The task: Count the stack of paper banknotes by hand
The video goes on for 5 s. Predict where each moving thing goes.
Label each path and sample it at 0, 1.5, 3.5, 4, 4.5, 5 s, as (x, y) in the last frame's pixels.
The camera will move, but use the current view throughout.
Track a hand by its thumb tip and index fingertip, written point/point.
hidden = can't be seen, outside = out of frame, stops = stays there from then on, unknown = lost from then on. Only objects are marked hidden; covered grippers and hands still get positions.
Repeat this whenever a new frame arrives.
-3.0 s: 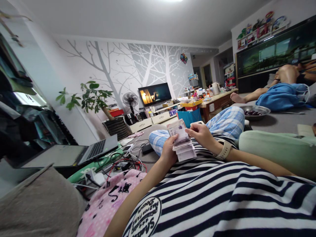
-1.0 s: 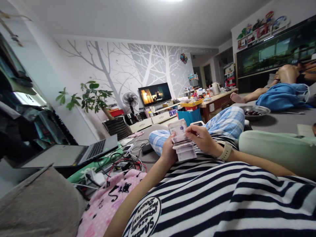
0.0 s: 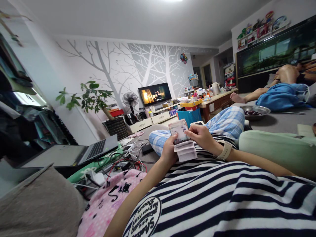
right hand: (185, 132)/(191, 138) (186, 134)/(187, 137) (186, 134)/(189, 137) (186, 134)/(187, 137) (186, 134)/(188, 137) (185, 136)/(189, 145)

